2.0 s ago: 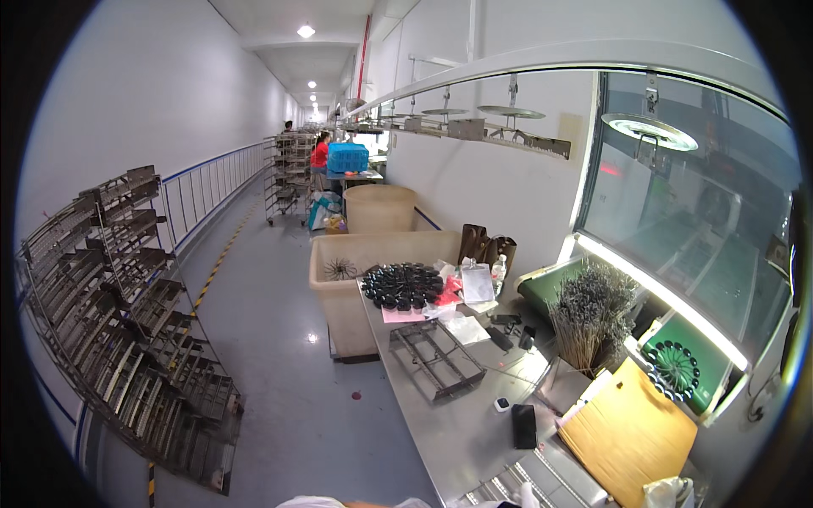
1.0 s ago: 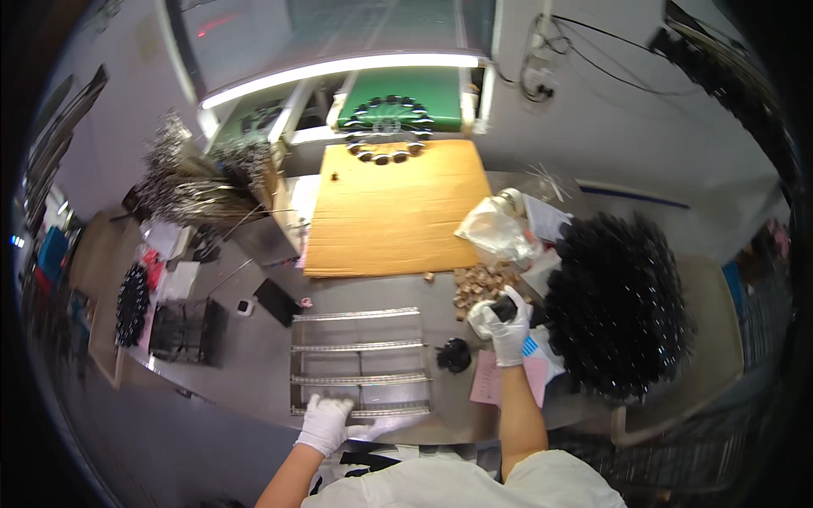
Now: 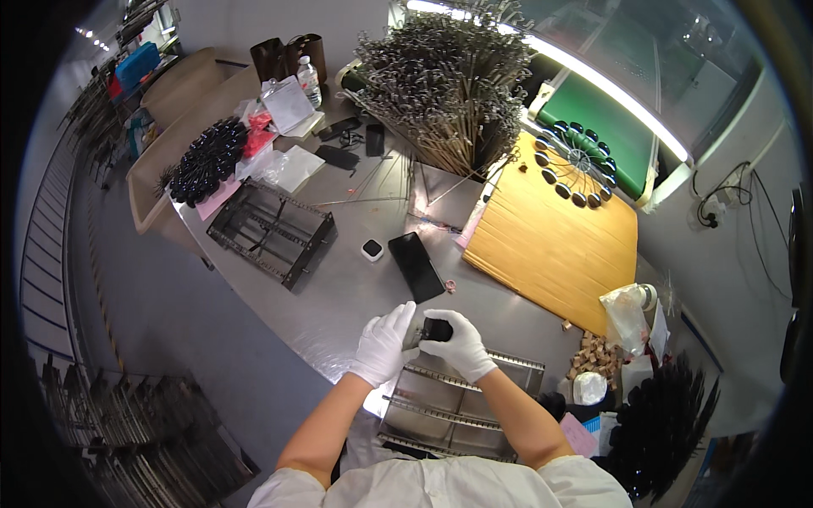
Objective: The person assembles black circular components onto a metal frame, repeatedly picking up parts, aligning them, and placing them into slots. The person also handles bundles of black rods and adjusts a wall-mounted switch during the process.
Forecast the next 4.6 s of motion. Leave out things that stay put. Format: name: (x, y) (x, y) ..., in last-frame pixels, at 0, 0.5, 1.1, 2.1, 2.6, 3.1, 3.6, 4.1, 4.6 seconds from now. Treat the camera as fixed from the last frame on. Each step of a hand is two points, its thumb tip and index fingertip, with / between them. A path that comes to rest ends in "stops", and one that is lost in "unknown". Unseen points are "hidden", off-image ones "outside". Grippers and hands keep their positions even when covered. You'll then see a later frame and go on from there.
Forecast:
stack of black lenses: (436, 330) (498, 349) (495, 347) (497, 343) (482, 347) (488, 348) (475, 342) (469, 342) (474, 349)
thin metal rod: hidden hidden hidden hidden hidden hidden hidden (287, 301) (354, 326)
left hand: (416, 352)/(409, 302) (429, 358)/(435, 305) (461, 360)/(477, 309) (448, 356)/(457, 311) (415, 362)/(425, 308) (423, 350)/(411, 292) (456, 188)/(459, 176) (269, 284)/(280, 276) (336, 310)/(341, 314)
right hand: (426, 345)/(430, 315) (523, 366)/(529, 335) (531, 373)/(540, 339) (552, 372)/(563, 335) (469, 368)/(483, 323) (423, 353)/(433, 312) (513, 370)/(522, 324) (507, 372)/(506, 336) (439, 367)/(424, 327)

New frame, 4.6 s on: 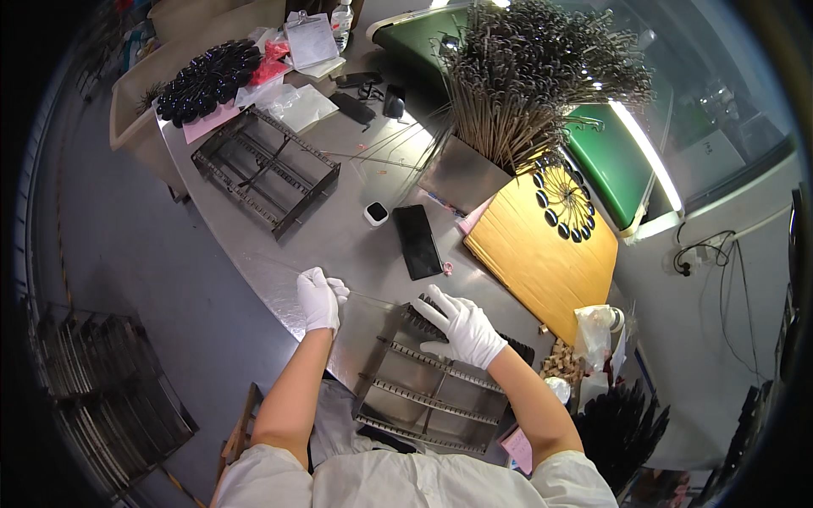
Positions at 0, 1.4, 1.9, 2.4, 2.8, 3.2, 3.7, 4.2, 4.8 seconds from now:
slotted metal rack: (438, 384) (428, 382) (444, 342) stops
stack of black lenses: (470, 333) (471, 335) (501, 334) stops
spoked wheel of black lenses: (563, 197) (563, 197) (565, 194) (547, 251) (533, 243) (553, 279) (585, 398) (606, 388) (575, 416)
spoked wheel of black lenses: hidden hidden hidden hidden hidden hidden hidden (655, 455) (677, 440)
left hand: (317, 266)/(321, 271) (376, 310)/(377, 294) (392, 325)/(401, 303) (406, 317)/(412, 300) (415, 306)/(422, 286) (529, 332)/(537, 282) (572, 403)/(614, 354) (593, 407)/(611, 363) (572, 412)/(592, 372)
right hand: (425, 346)/(418, 302) (478, 355)/(486, 321) (552, 223)/(568, 216) (554, 244)/(565, 240) (545, 251)/(550, 249) (552, 323)/(537, 311) (594, 392)/(556, 410) (650, 461)/(651, 452) (671, 467)/(671, 460)

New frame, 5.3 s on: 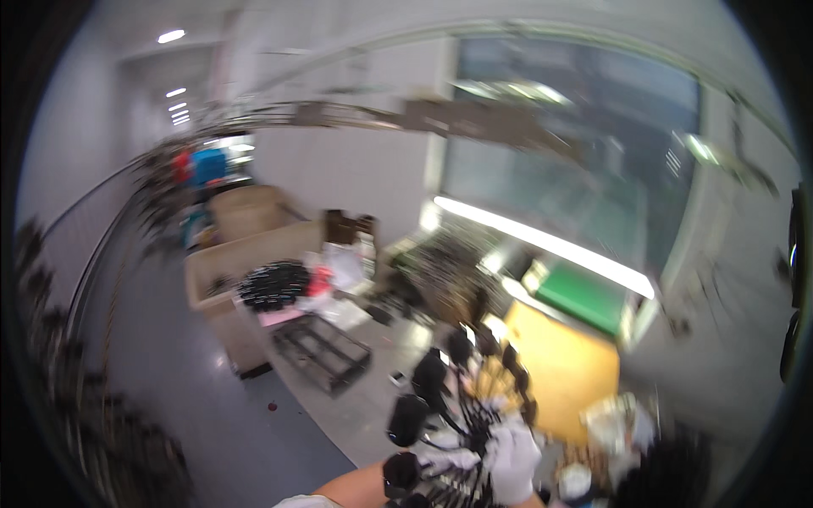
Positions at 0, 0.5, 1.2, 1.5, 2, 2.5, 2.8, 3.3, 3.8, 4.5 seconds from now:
spoked wheel of black lenses: (467, 425) (384, 357) (457, 403) (494, 428) (391, 409) (421, 393) (461, 416) (395, 391) (477, 414) hidden
spoked wheel of black lenses: (480, 425) (399, 350) (442, 410) (465, 426) (381, 409) (435, 390) (475, 413) (407, 389) (492, 412) hidden
left hand: (500, 454)/(502, 408) (420, 408)/(418, 382) (465, 441)/(458, 411) (451, 439)/(459, 404) (373, 392)/(385, 384) (462, 442)/(446, 387) (462, 445)/(462, 393) (416, 409)/(393, 371) (478, 457)/(467, 399) (502, 457)/(512, 426)
right hand: (494, 431)/(491, 425) (439, 404)/(435, 391) (430, 490)/(417, 482) (433, 503)/(434, 498) (527, 496)/(532, 485) (445, 455)/(441, 438) (447, 463)/(444, 447) (447, 505)/(435, 492) (456, 481)/(452, 471) (447, 483)/(450, 471)

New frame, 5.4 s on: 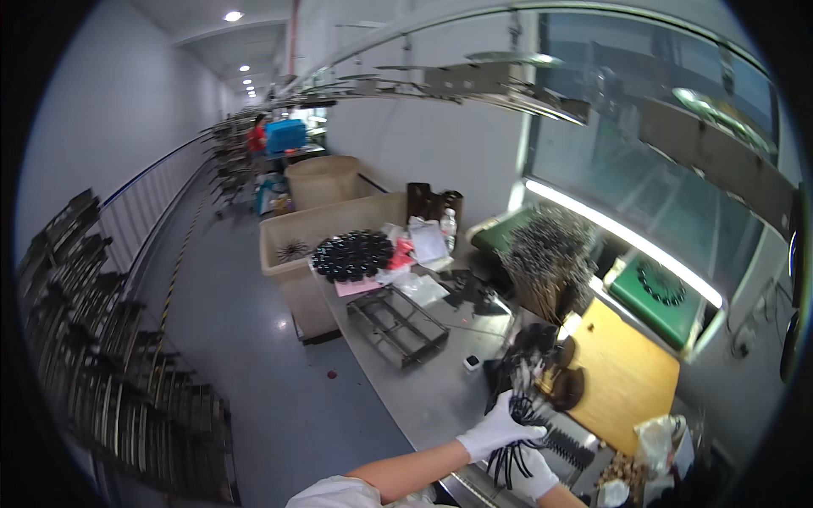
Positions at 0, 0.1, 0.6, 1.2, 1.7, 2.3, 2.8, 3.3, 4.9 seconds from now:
spoked wheel of black lenses: (527, 404) (489, 388) (498, 401) (506, 391) (483, 390) (507, 419) (481, 395) (497, 423) (477, 407)
spoked wheel of black lenses: (533, 404) (496, 388) (504, 400) (512, 391) (493, 389) (515, 421) (488, 394) (505, 424) (481, 408)
left hand: (543, 432)/(522, 399) (502, 409)/(510, 387) (515, 415)/(503, 397) (492, 407)/(496, 387) (496, 435)/(467, 363) (490, 468)/(529, 412) (486, 433)/(465, 370) (491, 466)/(505, 400) (501, 421)/(483, 382)
right hand: (513, 448)/(507, 436) (511, 450)/(515, 428) (496, 465)/(499, 460) (503, 449)/(502, 433) (483, 470)/(477, 454) (458, 481)/(465, 462) (448, 490)/(445, 479) (460, 483)/(464, 470) (465, 479)/(467, 472)

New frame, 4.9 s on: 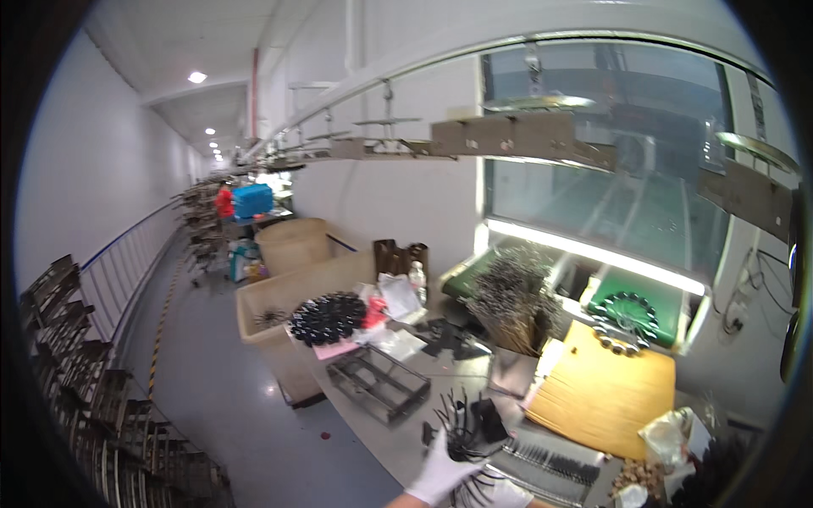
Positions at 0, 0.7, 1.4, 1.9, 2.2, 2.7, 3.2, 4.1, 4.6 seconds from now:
spoked wheel of black lenses: (462, 444) (471, 447) (573, 491) (554, 470) (522, 471) (305, 273) hidden hidden hidden
spoked wheel of black lenses: (466, 444) (475, 446) (576, 494) (559, 471) (527, 469) (309, 273) hidden hidden hidden
stack of black lenses: hidden hidden hidden hidden hidden (531, 452) outside (615, 477) (490, 471)
left hand: (488, 454)/(465, 421) (493, 449)/(488, 440) (593, 477)/(595, 486) (568, 458)/(579, 465) (530, 451)/(544, 470) (344, 361)/(373, 348) outside (477, 481)/(476, 468) (476, 489)/(480, 463)
right hand: outside/(467, 505) (485, 488)/(485, 480) outside (584, 486)/(601, 469) (583, 473)/(574, 461) (506, 459)/(519, 428) outside/(517, 486) (601, 482)/(622, 464) (479, 478)/(489, 457)

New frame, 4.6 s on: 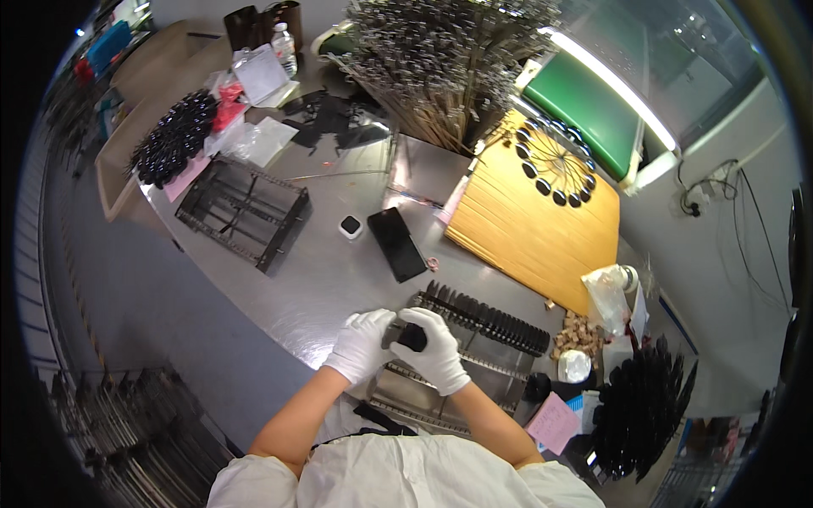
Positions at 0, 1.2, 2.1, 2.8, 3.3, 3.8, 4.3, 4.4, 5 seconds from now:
slotted metal rack: (457, 368) (457, 368) (457, 368) (457, 368) (457, 368) (457, 368) (442, 360) (450, 358) (491, 370)
stack of black lenses: (410, 337) (485, 365) (463, 354) (453, 348) (438, 350) (443, 343) (466, 344) stops
thin metal rod: hidden hidden (384, 119) (312, 297) (343, 310) (344, 308) hidden hidden hidden
small stack of black lenses: (537, 387) (537, 387) (537, 387) (537, 387) (532, 385) (526, 382) (521, 380) (516, 376) (482, 413)
left hand: (396, 354)/(394, 315) (428, 364)/(445, 334) (398, 138)/(378, 125) (308, 281)/(309, 282) (325, 288)/(330, 292) (294, 271)/(308, 279) (365, 338)/(365, 310) (370, 333)/(373, 309) (477, 436)/(492, 421)
right hand: (397, 347)/(406, 316) (496, 387)/(501, 360) (449, 374)/(446, 342) (425, 367)/(418, 319) (408, 368)/(397, 322) (478, 382)/(465, 345) (509, 392)/(533, 364) (506, 386)/(520, 367) (470, 429)/(475, 405)

